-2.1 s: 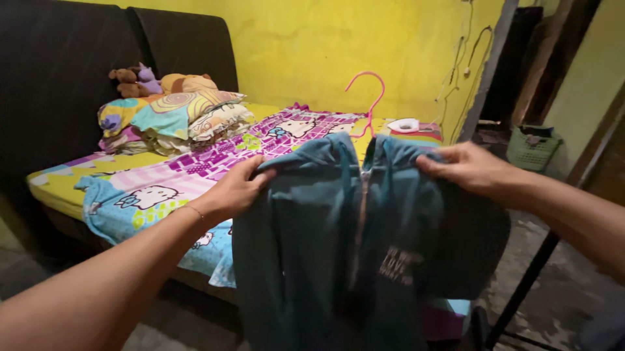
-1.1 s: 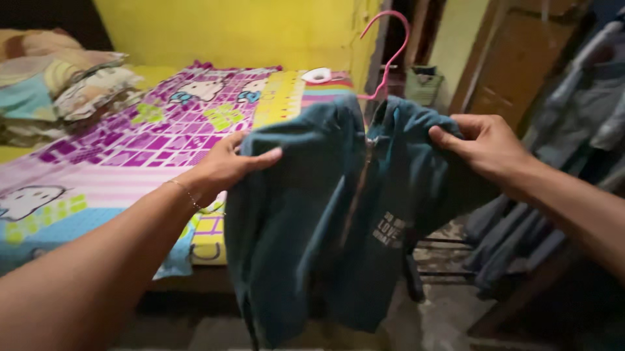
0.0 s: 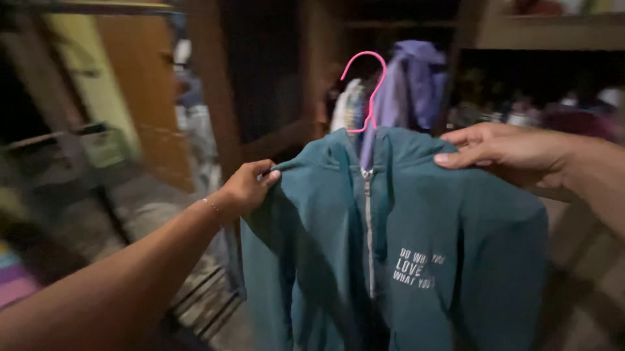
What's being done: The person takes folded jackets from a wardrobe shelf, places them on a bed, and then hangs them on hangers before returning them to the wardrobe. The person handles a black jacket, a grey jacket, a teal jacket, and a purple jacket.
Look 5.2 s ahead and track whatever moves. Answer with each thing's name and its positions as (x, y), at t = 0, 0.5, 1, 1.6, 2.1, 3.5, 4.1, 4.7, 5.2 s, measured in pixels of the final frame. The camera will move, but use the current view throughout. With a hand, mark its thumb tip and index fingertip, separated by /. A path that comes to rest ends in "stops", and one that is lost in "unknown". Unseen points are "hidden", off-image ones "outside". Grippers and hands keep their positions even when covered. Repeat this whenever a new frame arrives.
teal zip hoodie on a pink hanger: (381, 239) (439, 228) (518, 197) (459, 136) (459, 139) (445, 150) (445, 150) hidden hidden
purple jacket: (408, 93) (408, 93) (423, 131) (403, 133) (404, 133) (407, 127) (407, 127) hidden hidden
left hand: (280, 173)/(278, 179) (362, 151)/(366, 148) (466, 70)/(462, 88) (421, 72)/(416, 84) (430, 119)/(421, 87) (394, 131)/(399, 115) (292, 192)/(299, 173) (29, 343)/(47, 310) outside
right hand: (434, 160)/(424, 159) (484, 132)/(494, 141) (557, 90)/(558, 104) (476, 56)/(478, 70) (479, 61)/(481, 69) (393, 127)/(423, 103) (283, 189)/(307, 154) outside/(68, 276) outside

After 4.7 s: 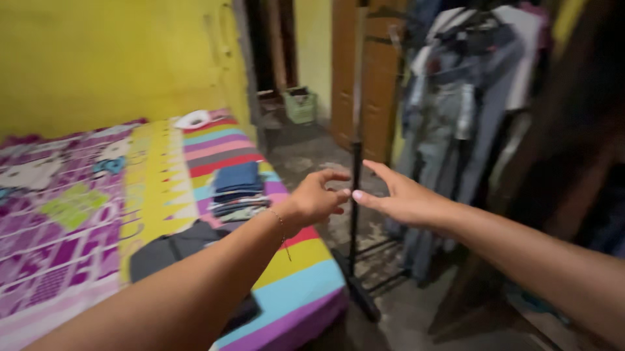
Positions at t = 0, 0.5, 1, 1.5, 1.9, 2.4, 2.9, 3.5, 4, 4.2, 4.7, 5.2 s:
black plastic hanger: (386, 44) (386, 44) (386, 44) (386, 44) (416, 16) (434, 13) outside (471, 39) (332, 118) (269, 155) (194, 194) (203, 203)
grey jacket: (181, 255) (181, 255) (181, 255) (181, 255) (181, 255) (181, 255) (181, 255) (181, 255) (181, 255) (181, 255) (181, 255) (169, 250)
left hand: (349, 193)/(350, 181) (255, 185)/(260, 178) (346, 138)/(349, 133) (403, 78)/(398, 83) (412, 74)/(410, 82) (413, 75)/(415, 79) (418, 78)/(417, 85) (422, 89)/(423, 96) (308, 157)/(302, 169) (249, 167)/(262, 181) (194, 201)/(198, 207) (174, 239)/(170, 241)
right hand: (357, 195)/(369, 164) (267, 188)/(281, 163) (392, 98)/(414, 86) (420, 57)/(415, 71) (432, 32)/(442, 37) (466, 11)/(454, 20) outside/(471, 2) (512, 48)/(491, 62) (353, 153)/(346, 157) (289, 158)/(285, 161) (195, 181)/(186, 197) (197, 208)/(190, 208)

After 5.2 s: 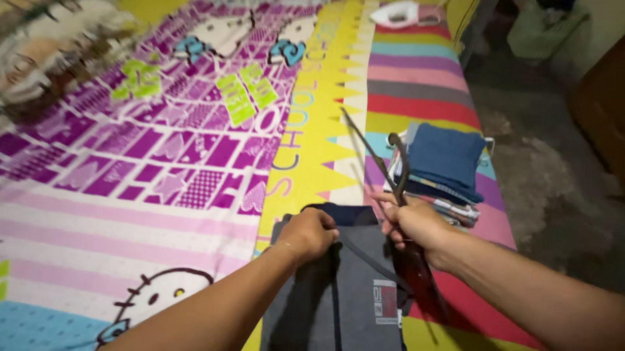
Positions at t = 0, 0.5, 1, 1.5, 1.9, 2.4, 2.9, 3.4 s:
black plastic hanger: (398, 205) (358, 210) (347, 221) (386, 217) (383, 231) (415, 274) outside outside
grey jacket: (337, 288) (345, 291) (334, 298) (341, 296) (336, 311) (343, 321) outside outside
left hand: (337, 234)/(330, 228) (337, 240)/(330, 237) (336, 237)/(326, 233) outside (310, 260)/(306, 224) (383, 301)/(380, 273) outside unknown
right hand: (387, 207)/(373, 196) (354, 228)/(342, 221) (345, 239)/(336, 235) (367, 215)/(365, 218) (375, 251)/(373, 247) (378, 257)/(386, 271) outside unknown

